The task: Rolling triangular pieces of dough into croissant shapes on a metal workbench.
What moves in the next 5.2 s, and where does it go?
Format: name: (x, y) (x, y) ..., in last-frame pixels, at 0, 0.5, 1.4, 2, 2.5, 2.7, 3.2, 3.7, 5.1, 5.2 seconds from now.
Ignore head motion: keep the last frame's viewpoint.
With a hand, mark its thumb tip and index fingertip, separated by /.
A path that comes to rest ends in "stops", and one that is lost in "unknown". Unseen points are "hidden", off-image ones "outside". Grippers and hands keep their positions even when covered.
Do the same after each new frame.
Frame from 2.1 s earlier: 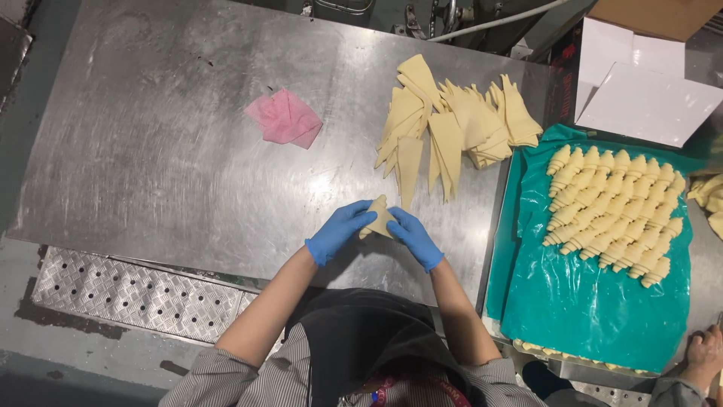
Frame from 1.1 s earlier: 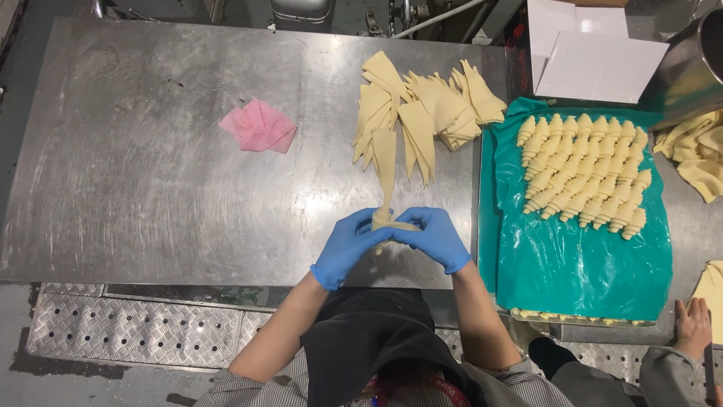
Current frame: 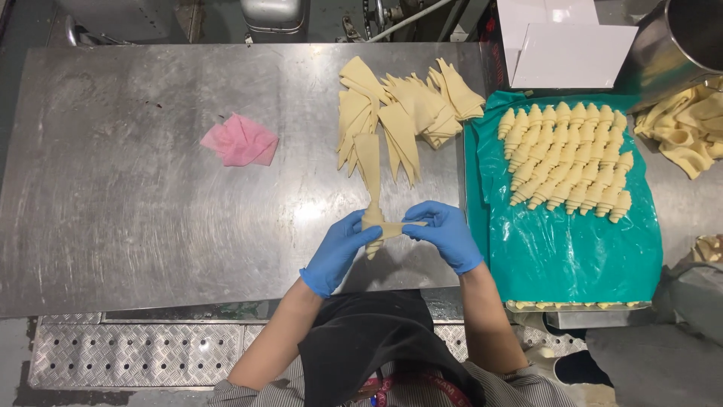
croissant dough piece: (375, 231) (388, 222) (440, 231) (538, 208) (521, 200) (523, 205) (526, 217) stops
croissant dough piece: (368, 162) (368, 162) (368, 162) (368, 162) (368, 162) (368, 162) (368, 162) (367, 172) (329, 216) (328, 215)
left hand: (379, 232)/(384, 216) (398, 234)/(399, 218) (427, 222)/(444, 236) (349, 223)/(343, 230) (352, 223)/(348, 230) (355, 222)/(350, 229) (362, 226)/(357, 235) (361, 227)/(354, 236) (343, 254)/(344, 253) (343, 256)/(343, 255)
right hand: (407, 229)/(407, 217) (407, 231)/(406, 221) (455, 239)/(437, 219) (536, 207)/(549, 206) (504, 199)/(528, 203) (505, 201)/(531, 204) (380, 151)/(377, 137) (367, 157)/(370, 152) (313, 175)/(310, 181) (311, 170)/(309, 177)

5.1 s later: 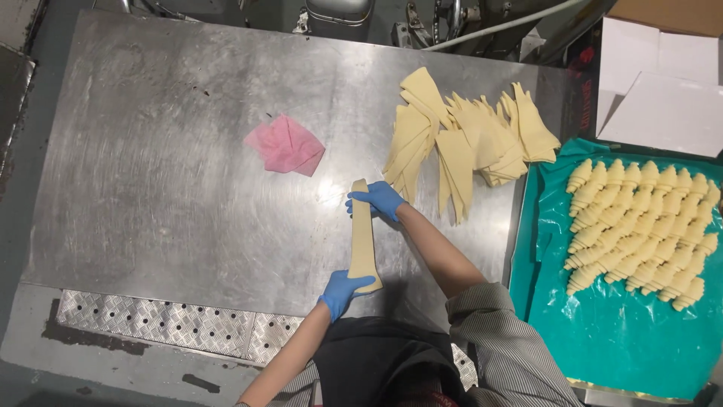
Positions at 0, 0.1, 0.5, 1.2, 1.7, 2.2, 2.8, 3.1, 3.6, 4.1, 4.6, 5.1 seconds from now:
left hand: (370, 278)/(371, 274) (369, 279)/(369, 275) (369, 286)/(370, 283) (372, 296)/(369, 294) (372, 292)/(370, 294) (354, 308)/(348, 293) (360, 292)/(357, 288) (358, 281)/(357, 278) (360, 278)/(358, 276) (364, 300)/(369, 277) (370, 294)/(367, 265) (370, 301)/(370, 269)
right hand: (352, 193)/(348, 196) (351, 187)/(347, 190) (348, 171)/(345, 174) (338, 164)/(337, 163) (337, 168)/(342, 147) (369, 295)/(369, 281) (367, 294)/(366, 285) (368, 281)/(371, 279) (369, 277)/(371, 272) (377, 288)/(368, 273) (376, 296)/(366, 277) (371, 280)/(367, 258)

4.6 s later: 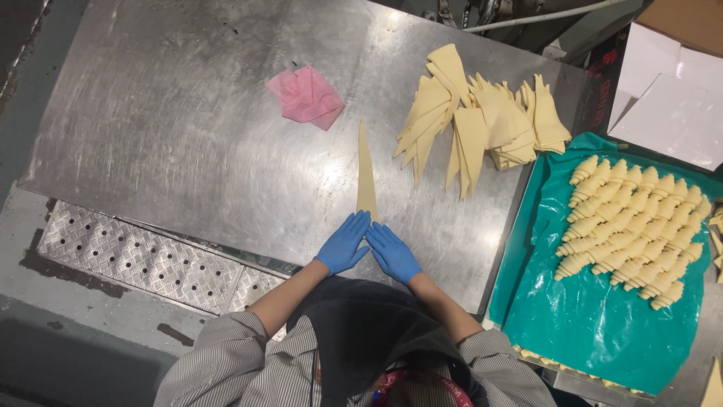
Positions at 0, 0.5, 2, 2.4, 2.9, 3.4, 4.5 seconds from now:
croissant dough piece: (366, 188) (363, 186) (365, 165) (390, 194) (408, 218) (451, 231) (504, 235)
left hand: (367, 247)/(369, 218) (366, 253)/(371, 223) (369, 186)/(374, 173) (387, 188)/(394, 180) (408, 218)/(414, 204) (450, 231)/(459, 221) (507, 255)/(507, 240)
right hand: (373, 250)/(366, 231) (370, 233)/(369, 211) (390, 220)/(393, 198) (397, 197)/(394, 181) (432, 234)/(434, 238) (467, 246)/(464, 247) (508, 256)/(513, 245)

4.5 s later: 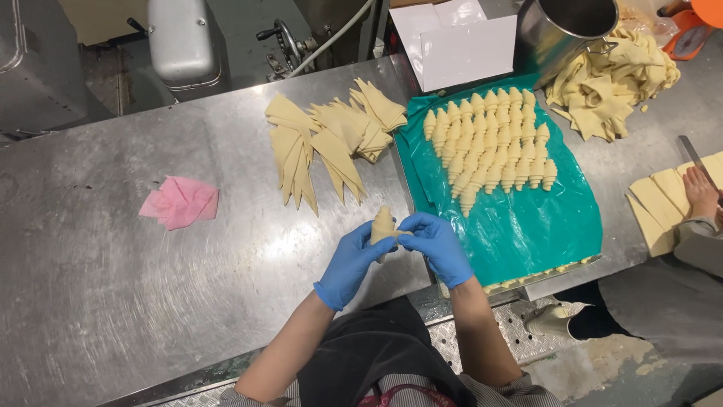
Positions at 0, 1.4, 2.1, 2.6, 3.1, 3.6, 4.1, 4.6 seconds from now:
croissant dough piece: (384, 228) (398, 233) (475, 205) (489, 191) (492, 199) stops
croissant dough piece: (336, 156) (336, 156) (336, 156) (336, 156) (336, 156) (338, 155) (349, 198) (338, 270)
left hand: (391, 243)/(393, 230) (402, 239)/(403, 222) (395, 225)/(404, 233) (320, 230)/(329, 234) (292, 251)/(291, 264) (293, 255)/(291, 268) (294, 252)/(304, 263) (342, 275)/(347, 264)
right hand: (403, 240)/(403, 230) (420, 242)/(417, 232) (469, 212)/(469, 206) (485, 187)/(501, 185) (340, 164)/(330, 151) (336, 150)/(334, 150) (349, 198)/(348, 193) (347, 250)/(336, 259)

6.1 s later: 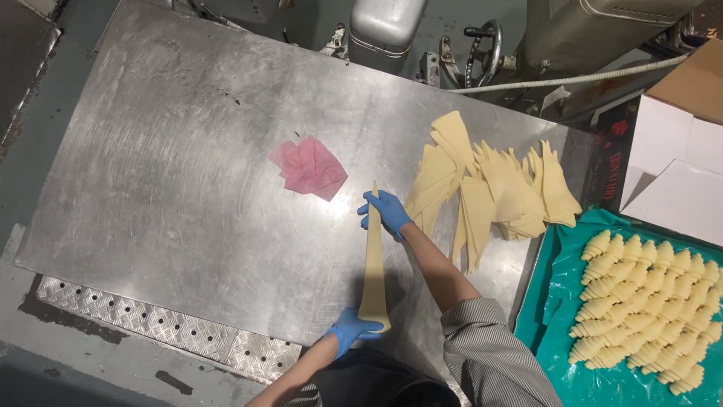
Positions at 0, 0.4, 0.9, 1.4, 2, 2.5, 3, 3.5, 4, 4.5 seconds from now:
croissant dough piece: (374, 269) (375, 272) (374, 277) (371, 269) (370, 266) (370, 262) (370, 261) (371, 249) (371, 255) (394, 278)
left hand: (380, 325)/(380, 318) (382, 325)/(383, 316) (382, 331)/(371, 336) (365, 326)/(364, 317) (367, 312)/(366, 305) (368, 336)/(374, 307) (372, 326)/(376, 298) (379, 298)/(374, 270) (376, 286)/(378, 272) (390, 278)/(400, 271)
right hand: (369, 195)/(363, 197) (365, 197)/(367, 194) (375, 213)/(386, 189) (373, 323)/(376, 314) (373, 312)/(376, 303) (382, 328)/(376, 307) (377, 320)/(377, 297) (382, 289)/(377, 270) (401, 304)/(405, 282) (405, 289)/(405, 261)

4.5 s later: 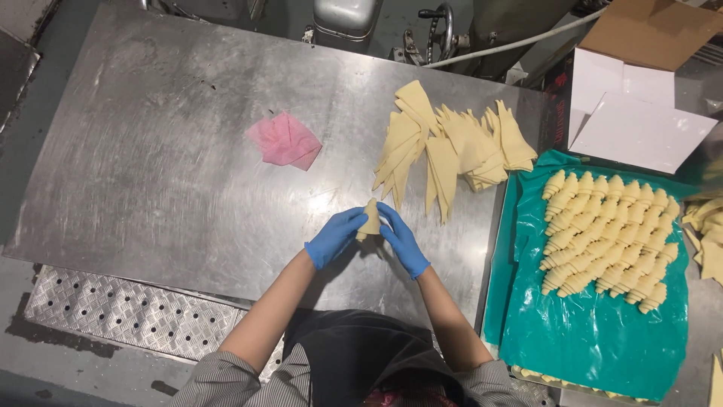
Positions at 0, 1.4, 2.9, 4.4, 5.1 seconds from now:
croissant dough piece: (369, 220) (453, 268) (497, 285) (591, 284) (591, 294)
left hand: (365, 217)/(375, 214) (457, 280)/(460, 259) (501, 290)/(502, 276) (391, 234)/(396, 240) (355, 233)/(349, 244)
right hand: (381, 227)/(379, 205) (459, 274)/(457, 272) (514, 301)/(519, 291) (579, 283)/(580, 293) (436, 192)/(449, 191)

